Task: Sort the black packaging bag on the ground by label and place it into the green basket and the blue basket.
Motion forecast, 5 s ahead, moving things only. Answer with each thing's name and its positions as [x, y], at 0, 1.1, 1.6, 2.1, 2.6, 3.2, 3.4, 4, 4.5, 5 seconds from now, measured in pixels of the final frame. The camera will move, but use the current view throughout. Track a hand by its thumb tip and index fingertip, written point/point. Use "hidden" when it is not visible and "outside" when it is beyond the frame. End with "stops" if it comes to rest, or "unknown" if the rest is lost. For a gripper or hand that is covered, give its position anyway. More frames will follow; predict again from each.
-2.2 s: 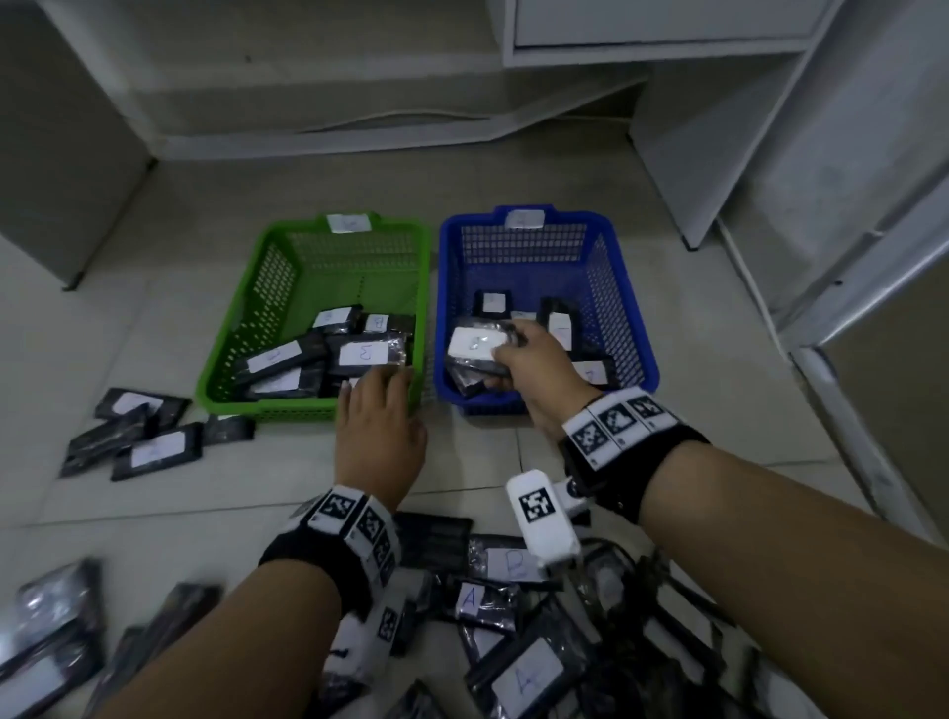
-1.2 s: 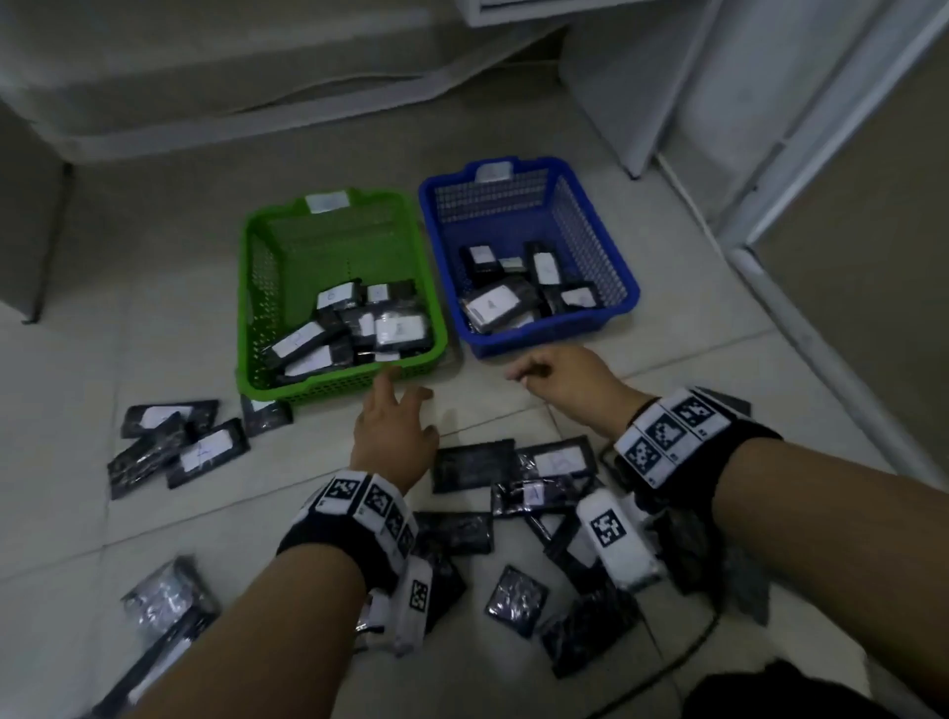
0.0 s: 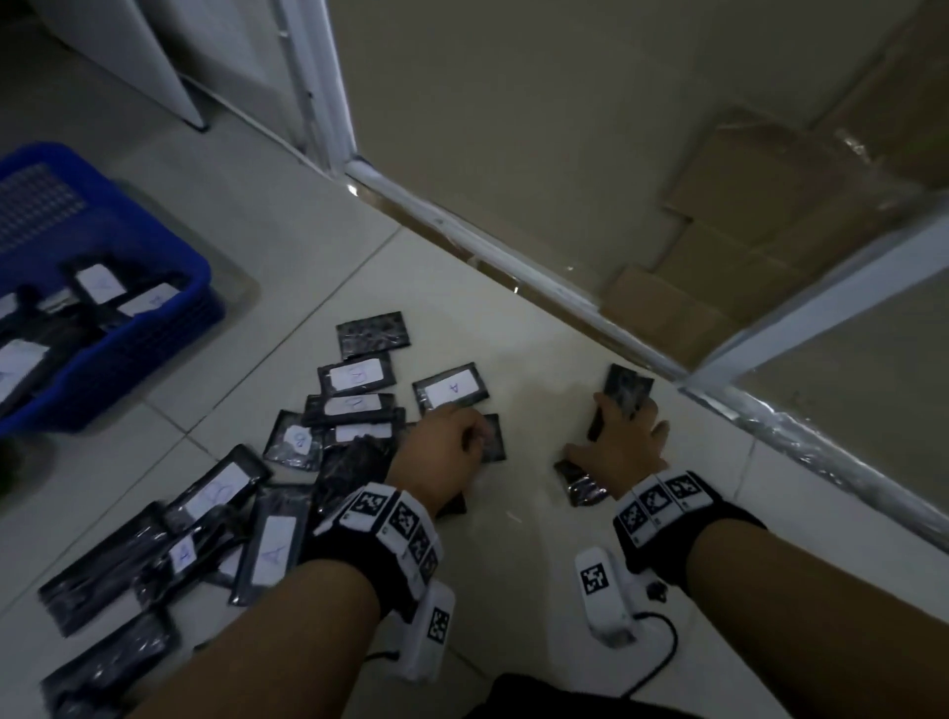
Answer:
long black packet labelled B: [623, 397] [524, 358] [248, 337] outside outside outside stops
black packet labelled A: [488, 439] [498, 436] [280, 410] [45, 445] outside outside [31, 309] [44, 293] stops
black packet labelled A: [104, 568] [104, 568] [104, 568] [104, 568] [104, 568] [110, 557] [112, 554] [118, 544] outside outside
black packet labelled B: [216, 491] [216, 491] [216, 491] [216, 491] [216, 491] [216, 491] [216, 491] [197, 504] outside outside
left hand: [474, 439]/[489, 435] [488, 454]/[473, 432] [233, 474]/[207, 435] outside outside outside outside [131, 556]/[114, 519] outside outside
right hand: [564, 455]/[597, 402] [544, 389]/[536, 360] [309, 359]/[298, 326] [76, 349]/[47, 325] outside [39, 318]/[13, 327] [112, 313]/[84, 320] [212, 506]/[196, 480] outside outside

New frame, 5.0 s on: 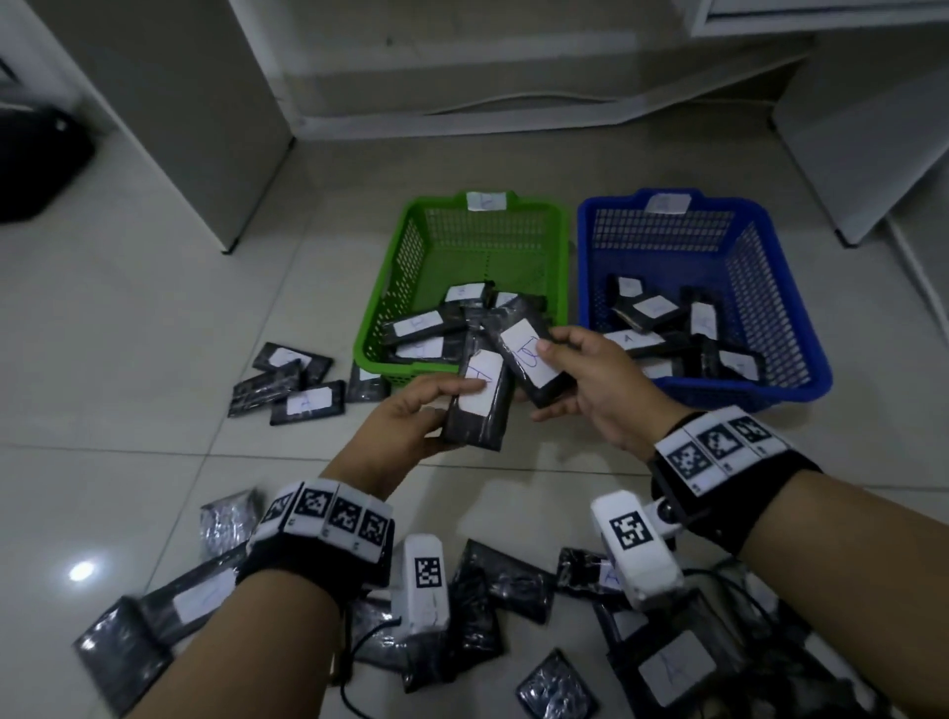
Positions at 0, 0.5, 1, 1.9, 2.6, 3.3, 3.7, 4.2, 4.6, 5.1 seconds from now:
black packet labelled A: [480, 391] [435, 350] [647, 312] [646, 298] stops
black packet labelled B: [529, 350] [495, 348] [465, 354] stops
black packet with small A label: [598, 574] [598, 574] [598, 574] [617, 577] [615, 454] [709, 368] stops
small shiny packet labelled B: hidden hidden hidden [738, 583] [702, 469] [721, 455] [547, 357] [504, 343] stops
wide black packet labelled A: hidden hidden hidden hidden hidden hidden hidden [467, 614] [469, 622] [414, 424]
black packet labelled B: [509, 580] [509, 580] [509, 580] [509, 580] [509, 580] [509, 580] [509, 580] [509, 580] [499, 572] [503, 403]
left hand: [450, 415]/[479, 396] [429, 373]/[433, 351] [635, 326]/[643, 311] [626, 604]/[625, 557] [608, 454]/[627, 437] [666, 359]/[676, 348] [445, 440]/[461, 430] [482, 684]/[467, 561] [469, 673]/[455, 564] [396, 403]/[443, 398]
right hand: [536, 346]/[529, 347] [510, 345]/[503, 326] [711, 394]/[689, 386] [727, 584]/[722, 534] [716, 446]/[707, 434] [737, 437]/[732, 421] [564, 352]/[562, 342] [518, 435]/[500, 430] [505, 608]/[484, 558] [523, 392]/[507, 396]

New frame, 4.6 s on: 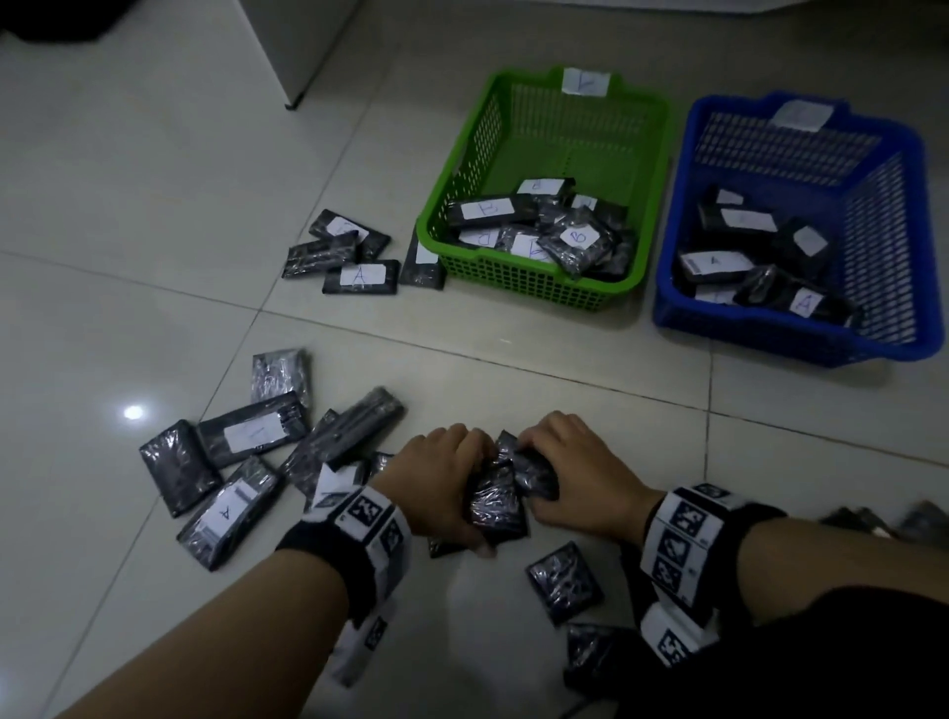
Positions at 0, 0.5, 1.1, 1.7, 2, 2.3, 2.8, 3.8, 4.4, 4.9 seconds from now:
wide black packet labelled A: [497, 501] [479, 303] [572, 215] [776, 208] [797, 229] [794, 234] [794, 234] hidden hidden hidden
black packet labelled B: [529, 467] [570, 302] [633, 210] hidden hidden hidden hidden hidden hidden hidden
large black packet labelled A: [686, 577] [686, 577] [686, 577] [686, 577] [686, 577] [686, 577] [683, 578] [750, 290] [725, 188] [717, 188]
black packet labelled B: [643, 529] [643, 529] [643, 529] [643, 529] [643, 529] [643, 529] [650, 527] [676, 380] [646, 162] [614, 177]
left hand: [489, 544]/[489, 452] [462, 279]/[509, 286] [567, 220]/[552, 208] [745, 218]/[731, 185] [758, 230]/[754, 204] [737, 305]/[760, 296] [633, 545]/[675, 501] [649, 334]/[651, 321] [621, 183]/[595, 153] [621, 180]/[611, 176]
right hand: [531, 498]/[518, 452] [594, 294]/[577, 295] [648, 224]/[639, 202] [823, 298]/[817, 289] [810, 328]/[811, 325] [830, 372]/[818, 336] [699, 600]/[704, 517] [801, 286]/[817, 272] [761, 202]/[785, 185] [782, 199]/[782, 192]

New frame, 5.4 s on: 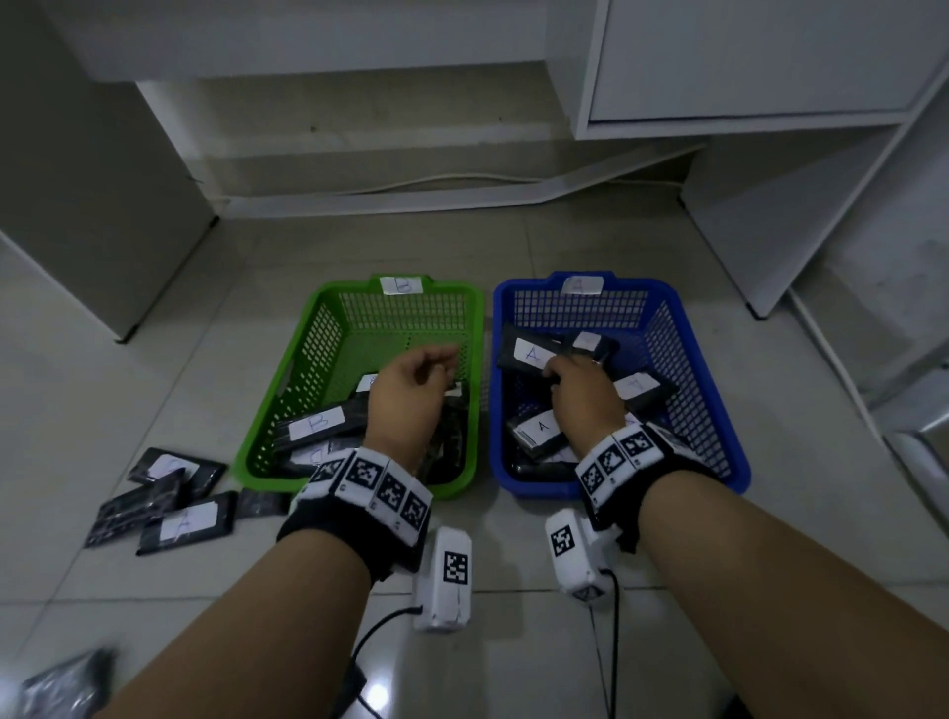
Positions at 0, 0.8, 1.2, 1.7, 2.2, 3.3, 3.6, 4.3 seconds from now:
black packet with white label: hidden outside outside [528, 615] [449, 572] [362, 409] [350, 408] [350, 408]
small black packet with white label: hidden outside outside [599, 580] [528, 551] [418, 383] [406, 382] [406, 382]
slim black packet with white label: hidden outside outside [611, 663] [585, 640] [585, 640] [585, 640] [456, 627]
long glossy black packet: outside outside outside outside outside outside [302, 714] [316, 688]
left hand: [440, 369]/[456, 351] outside outside [516, 601]/[520, 600] [437, 569]/[445, 551] [357, 423]/[353, 405] [347, 457]/[356, 436] [357, 703]/[327, 633]
right hand: [567, 389]/[549, 374] outside/[766, 673] outside/[757, 688] [593, 591]/[589, 581] [551, 580]/[524, 557] [443, 401]/[440, 376] [510, 497]/[490, 490] [473, 636]/[441, 594]

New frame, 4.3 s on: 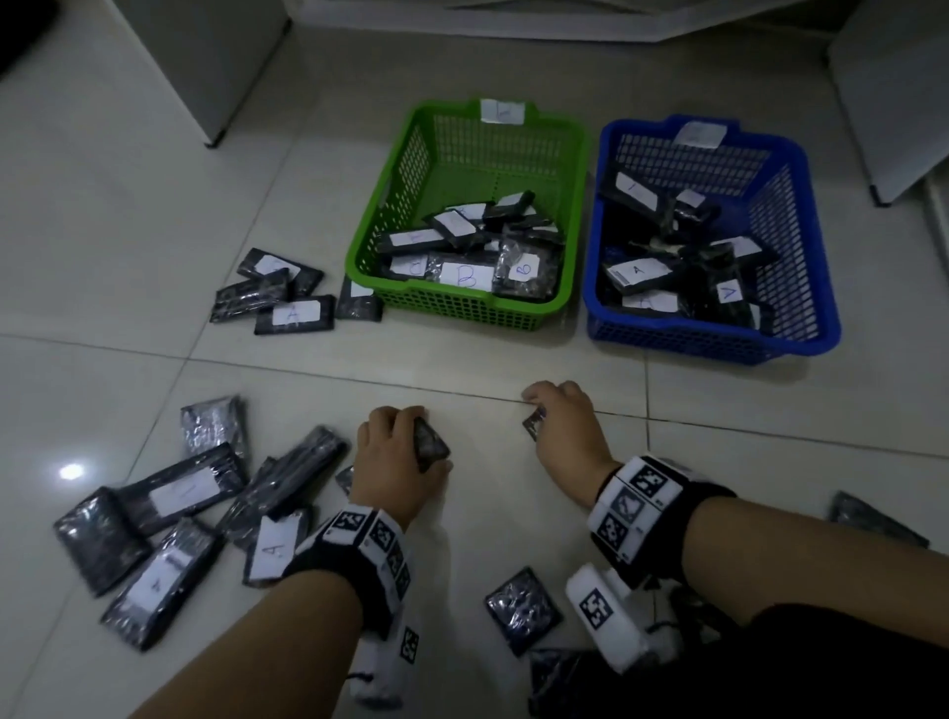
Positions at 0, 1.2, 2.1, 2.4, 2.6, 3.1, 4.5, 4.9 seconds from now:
slim black packet with white label: [535, 424] [492, 230] [413, 237] stops
long glossy black packet: [421, 443] [396, 246] hidden hidden hidden hidden hidden hidden
long black packet with white label: [301, 467] [301, 467] [301, 467] [301, 467] [287, 478] [297, 379] [464, 162] [458, 187]
black packet labelled B: [249, 507] hidden hidden hidden hidden [267, 480] [395, 157] [414, 180]
left hand: [447, 464]/[422, 413] [398, 262]/[388, 229] [346, 275]/[352, 258] [262, 466]/[258, 446] [298, 513]/[270, 470] [305, 506]/[270, 473] [390, 179]/[385, 147] [409, 194]/[413, 148]
right hand: [547, 434]/[521, 400] [521, 221]/[513, 211] [431, 229]/[413, 214] [319, 435]/[284, 397] [308, 475]/[279, 450] [318, 398]/[318, 370] [483, 165]/[494, 160] [473, 199]/[474, 183]

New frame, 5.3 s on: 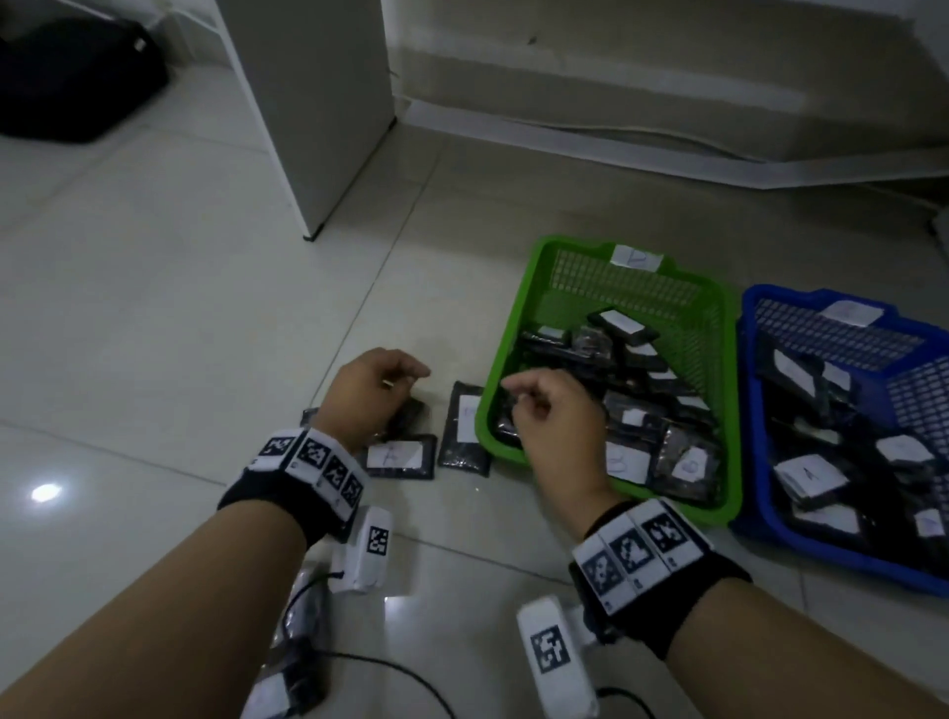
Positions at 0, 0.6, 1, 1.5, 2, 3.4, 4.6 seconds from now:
black packet labelled A: [397, 455] [406, 462] [406, 495] [470, 455] [573, 387] hidden [690, 433]
black packet labelled B: [467, 427] [466, 453] [471, 494] [570, 387] hidden hidden hidden
left hand: [410, 383]/[429, 377] [401, 504]/[408, 441] [412, 517]/[410, 475] [490, 440]/[501, 426] [566, 381]/[562, 358] outside outside
right hand: [527, 402]/[504, 388] [438, 530]/[445, 497] [473, 545]/[477, 470] [588, 408]/[602, 381] [640, 409]/[621, 397] outside outside

